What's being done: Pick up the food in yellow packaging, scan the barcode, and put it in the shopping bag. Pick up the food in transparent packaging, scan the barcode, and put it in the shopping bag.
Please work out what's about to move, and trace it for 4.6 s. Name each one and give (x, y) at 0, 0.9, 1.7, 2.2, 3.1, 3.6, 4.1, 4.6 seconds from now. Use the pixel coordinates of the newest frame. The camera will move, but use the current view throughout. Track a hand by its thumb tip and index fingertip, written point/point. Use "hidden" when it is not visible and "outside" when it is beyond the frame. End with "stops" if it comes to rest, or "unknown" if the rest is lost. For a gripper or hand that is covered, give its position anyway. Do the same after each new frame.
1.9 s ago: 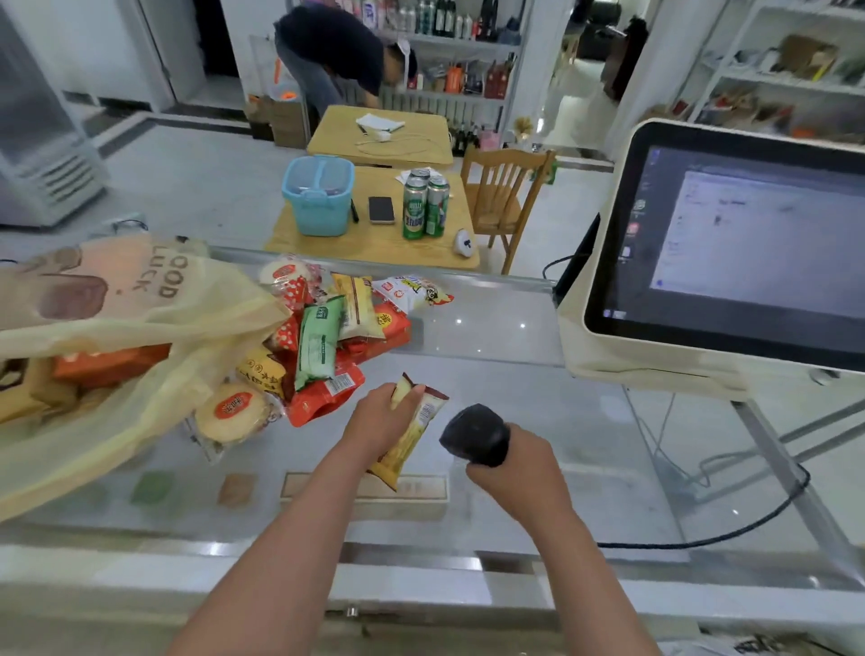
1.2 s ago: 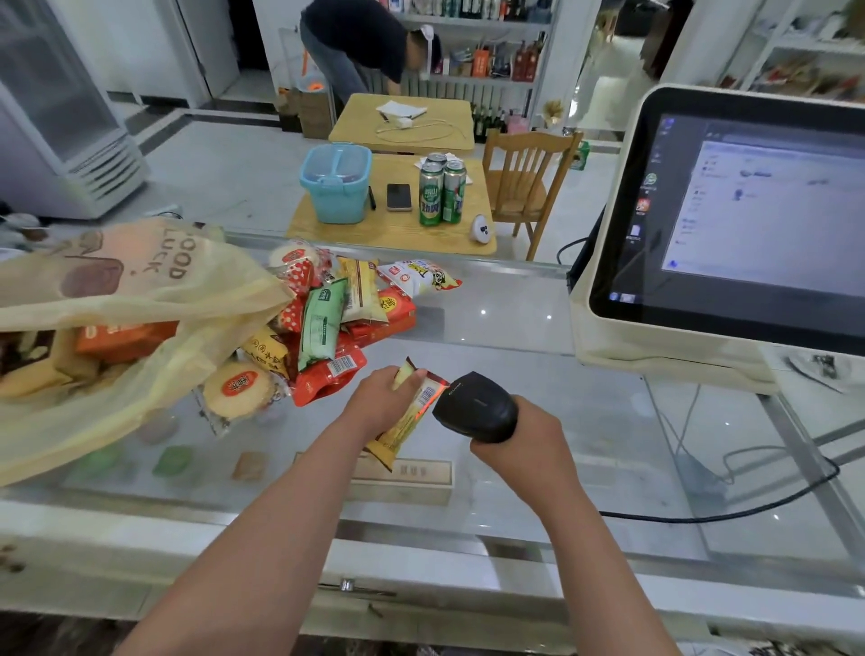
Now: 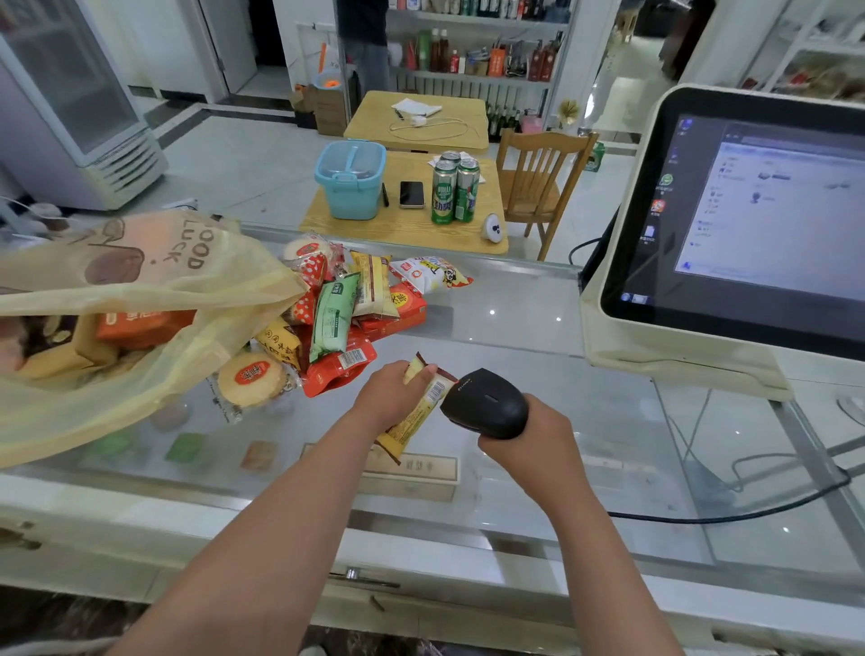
yellow wrapped snack bar: (416, 408) (315, 394) (50, 387) (30, 301) (20, 326) stops
round cake in transparent wrapper: (251, 379) (251, 379) (251, 379) (251, 379) (251, 379) (237, 383) (261, 431) (402, 365)
black handheld barcode scanner: (488, 407) (483, 439) stops
pale yellow plastic shopping bag: (135, 318) (135, 318) (143, 274) (87, 272) (107, 316) (58, 319) stops
left hand: (432, 361)/(419, 368) (276, 346)/(295, 352) outside outside (42, 284)/(64, 278) (197, 412)/(213, 405) (188, 418)/(192, 459) (393, 356)/(414, 351)
right hand: (487, 439)/(494, 422) (287, 422)/(305, 407) (12, 389)/(35, 382) (35, 289)/(42, 283) (195, 350)/(154, 344) (233, 405)/(237, 415) (287, 427)/(285, 437) (385, 404)/(411, 345)

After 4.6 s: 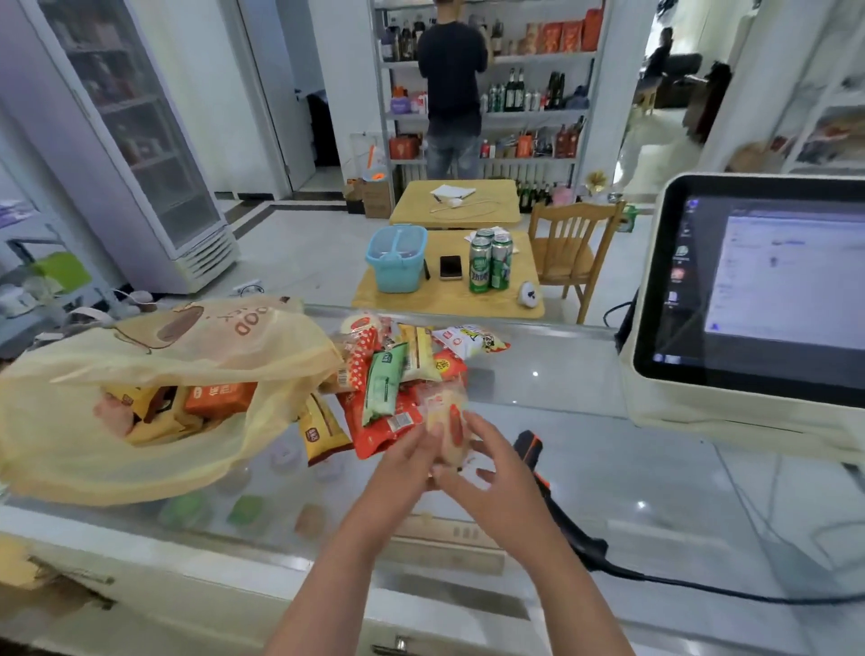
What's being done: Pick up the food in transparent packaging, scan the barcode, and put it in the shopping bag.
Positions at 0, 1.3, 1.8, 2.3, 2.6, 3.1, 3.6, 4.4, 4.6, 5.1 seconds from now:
round cake in transparent wrapper: (447, 426) (354, 414) (354, 391) (440, 400) (462, 413) (464, 442) stops
black handheld barcode scanner: (554, 503) (554, 503) (554, 503) (554, 503) (554, 503) (531, 477) (535, 473) (534, 478) stops
left hand: (439, 417)/(458, 413) (345, 359)/(354, 367) (340, 333)/(353, 336) (452, 386)/(454, 384) (471, 401)/(465, 397) (473, 432)/(466, 419) (466, 434)/(458, 417) stops
right hand: (433, 462)/(455, 407) (399, 416)/(388, 431) (397, 394)/(379, 403) (474, 415)/(461, 425) (497, 437)/(508, 439) (531, 509)/(541, 489) (538, 504)/(555, 509) (534, 509)/(542, 512) stops

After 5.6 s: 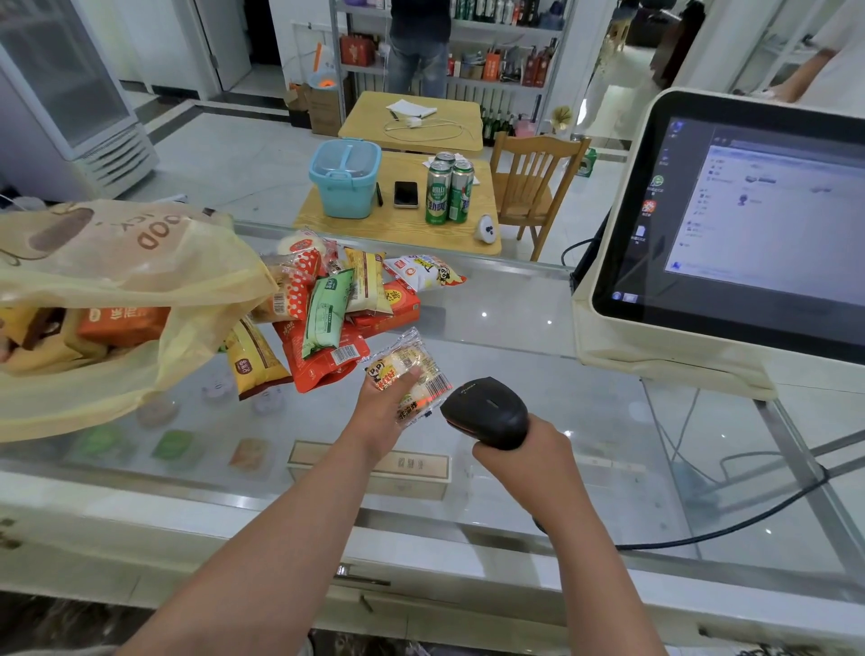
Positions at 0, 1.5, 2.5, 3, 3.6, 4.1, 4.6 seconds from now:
round cake in transparent wrapper: (409, 377) (481, 383) (449, 367) (442, 363) (438, 362) stops
black handheld barcode scanner: (488, 417) (559, 377) (549, 399) (536, 396) (527, 392) (520, 390) (513, 392)
left hand: (422, 370)/(406, 353) (490, 369)/(499, 366) (459, 353)/(466, 354) (449, 351)/(456, 354) (445, 351)/(448, 355) stops
right hand: (485, 446)/(497, 447) (516, 397)/(535, 381) (540, 437)/(547, 432) (529, 431)/(536, 424) (522, 428)/(529, 419) stops

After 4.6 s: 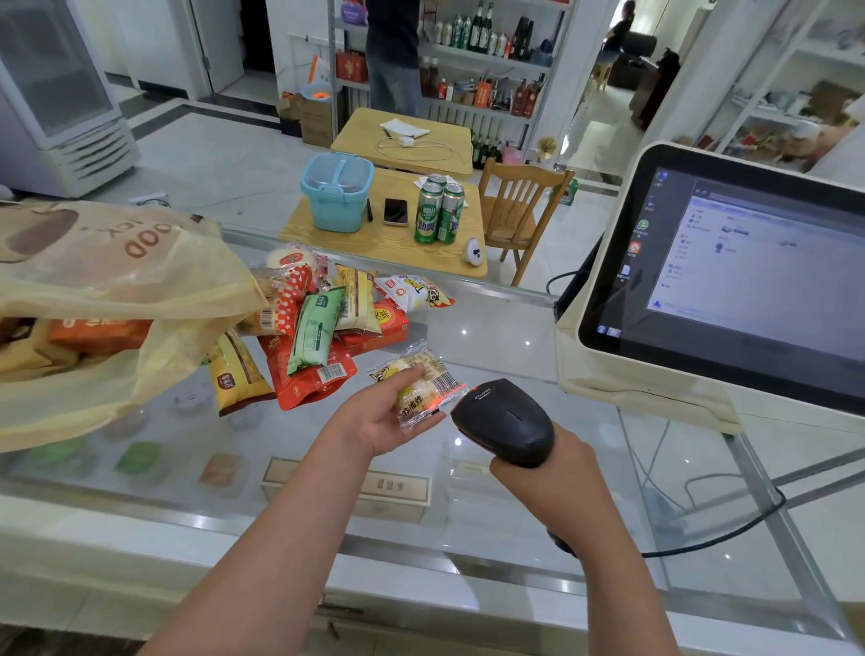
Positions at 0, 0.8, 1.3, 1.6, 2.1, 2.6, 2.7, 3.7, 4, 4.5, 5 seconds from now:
round cake in transparent wrapper: (423, 385) (417, 373) (414, 374) (413, 374) (426, 379) (451, 381) (451, 383) (419, 357) (417, 359) (410, 355) (407, 359)
black handheld barcode scanner: (507, 426) (506, 422) (503, 421) (500, 417) (520, 395) (533, 387) (533, 388) (512, 412) (511, 417) (506, 423) (504, 425)
left hand: (429, 372)/(432, 378) (428, 366)/(423, 358) (427, 369)/(425, 360) (424, 369)/(423, 359) (423, 354)/(432, 357) (445, 353)/(459, 358) (445, 352)/(459, 358) (417, 333)/(421, 333) (414, 333)/(418, 332) (407, 327)/(407, 326) (406, 332)/(407, 328)
right hand: (506, 458)/(514, 454) (504, 452)/(509, 447) (499, 451)/(503, 446) (496, 447)/(501, 444) (497, 416)/(511, 410) (502, 408)/(515, 394) (501, 409)/(514, 396) (506, 446)/(513, 441) (506, 451)/(514, 448) (502, 455)/(511, 454) (499, 460)/(508, 460)

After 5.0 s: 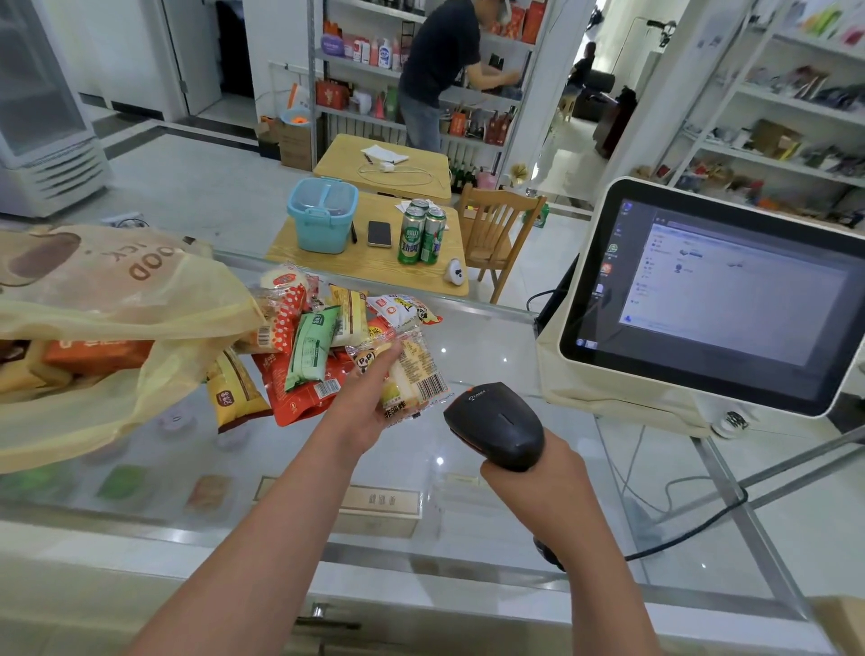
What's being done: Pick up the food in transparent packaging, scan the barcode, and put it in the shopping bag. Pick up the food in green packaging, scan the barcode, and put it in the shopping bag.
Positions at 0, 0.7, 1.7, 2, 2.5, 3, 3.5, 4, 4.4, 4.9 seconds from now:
round cake in transparent wrapper: (404, 372) (370, 402) (84, 387) (6, 404) hidden hidden hidden hidden hidden hidden
green wrapped snack bar: (312, 346) (312, 346) (312, 346) (312, 346) (312, 346) (312, 346) (312, 346) (315, 336) (313, 338) (321, 365)
black handheld barcode scanner: (497, 430) (451, 443) (427, 443) stops
pale yellow plastic shopping bag: (111, 337) (111, 337) outside outside outside outside (42, 325) stops
left hand: (403, 347)/(403, 343) (368, 372)/(362, 375) outside/(13, 373) outside outside outside (187, 306)/(197, 301) (291, 353)/(313, 352) (310, 369)/(315, 335) (351, 333)/(344, 321)
right hand: (495, 462)/(503, 461) (444, 473)/(452, 446) (83, 388)/(77, 365) (17, 395)/(40, 346) unknown

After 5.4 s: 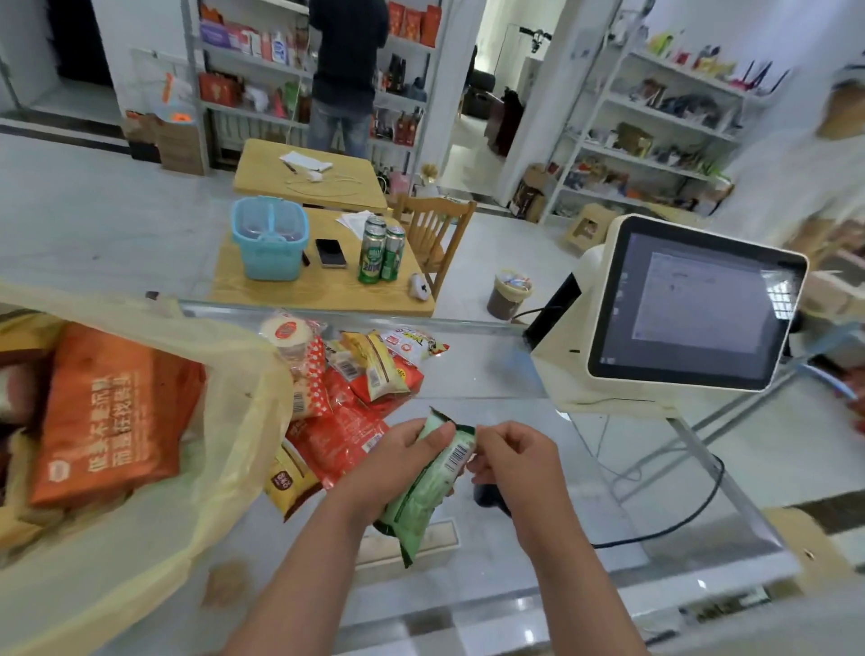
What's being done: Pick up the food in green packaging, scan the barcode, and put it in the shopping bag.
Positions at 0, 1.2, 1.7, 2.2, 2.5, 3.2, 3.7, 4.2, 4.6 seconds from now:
green wrapped snack bar: (430, 484) (446, 468) (453, 469) (451, 472) (436, 486) (384, 500) (213, 449) (159, 430) (181, 397)
black handheld barcode scanner: (489, 495) (564, 439) (568, 439) (570, 442) (543, 445) (486, 445) (478, 461) stops
pale yellow plastic shopping bag: (122, 460) (122, 460) (122, 460) (122, 460) (122, 460) (122, 460) (122, 460) (0, 461) (61, 437)
left hand: (453, 423)/(457, 444) (470, 410)/(475, 436) (479, 411)/(481, 437) (478, 415)/(479, 440) (462, 426)/(459, 452) (405, 423)/(381, 441) (139, 373)/(119, 374) (121, 250)/(154, 343) (148, 264)/(174, 302)
right hand: (478, 429)/(473, 449) (569, 470)/(582, 464) (576, 469)/(584, 462) (578, 473)/(586, 464) (555, 473)/(556, 465) (478, 466)/(489, 415) (185, 503)/(191, 446) (122, 454)/(139, 374) (164, 430)/(170, 362)

